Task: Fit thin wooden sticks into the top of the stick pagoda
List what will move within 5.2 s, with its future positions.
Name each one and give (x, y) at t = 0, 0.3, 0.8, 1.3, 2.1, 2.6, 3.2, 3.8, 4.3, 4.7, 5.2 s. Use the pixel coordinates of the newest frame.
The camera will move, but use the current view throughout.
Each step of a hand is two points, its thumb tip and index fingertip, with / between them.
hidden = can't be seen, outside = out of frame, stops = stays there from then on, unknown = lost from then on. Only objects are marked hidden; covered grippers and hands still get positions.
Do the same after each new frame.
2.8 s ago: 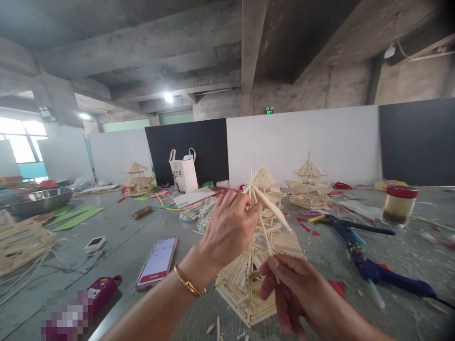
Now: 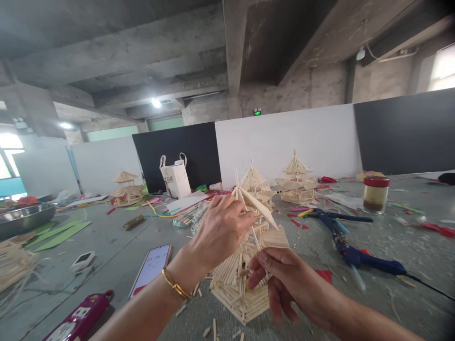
left hand: (251, 221)/(253, 217) (250, 222)/(252, 218) (251, 221)/(249, 219) (252, 221)/(253, 217) (251, 221)/(248, 222) (250, 220)/(248, 220) (248, 219)/(250, 218) (249, 219)/(247, 222) stops
right hand: (255, 253)/(250, 269) (254, 252)/(251, 268) (257, 254)/(249, 268) (255, 253)/(250, 269) (257, 253)/(251, 269) (254, 250)/(248, 263) (257, 242)/(253, 257) (258, 241)/(251, 252) stops

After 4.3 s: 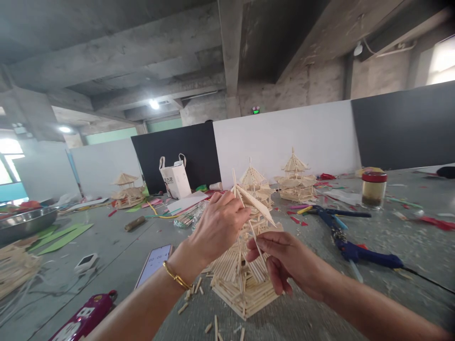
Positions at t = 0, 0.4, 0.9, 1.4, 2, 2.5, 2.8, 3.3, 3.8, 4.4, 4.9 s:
left hand: (246, 217)/(245, 220) (244, 216)/(243, 221) (243, 216)/(242, 221) (245, 216)/(246, 218) (245, 216)/(246, 218) (245, 217)/(245, 220) (244, 217)/(245, 221) (239, 212)/(247, 208) (240, 211)/(247, 210) (238, 212)/(245, 211) (234, 213)/(244, 211)

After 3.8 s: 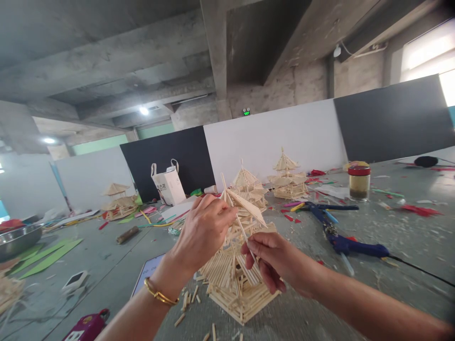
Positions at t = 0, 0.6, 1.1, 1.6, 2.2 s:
left hand: (230, 216)/(238, 215) (229, 218)/(236, 216) (225, 218)/(235, 216) (224, 219)/(232, 217) (220, 233)/(230, 226)
right hand: (248, 243)/(243, 257) (248, 242)/(243, 256) (248, 241)/(244, 255) (249, 243)/(244, 257) (252, 256)/(253, 277)

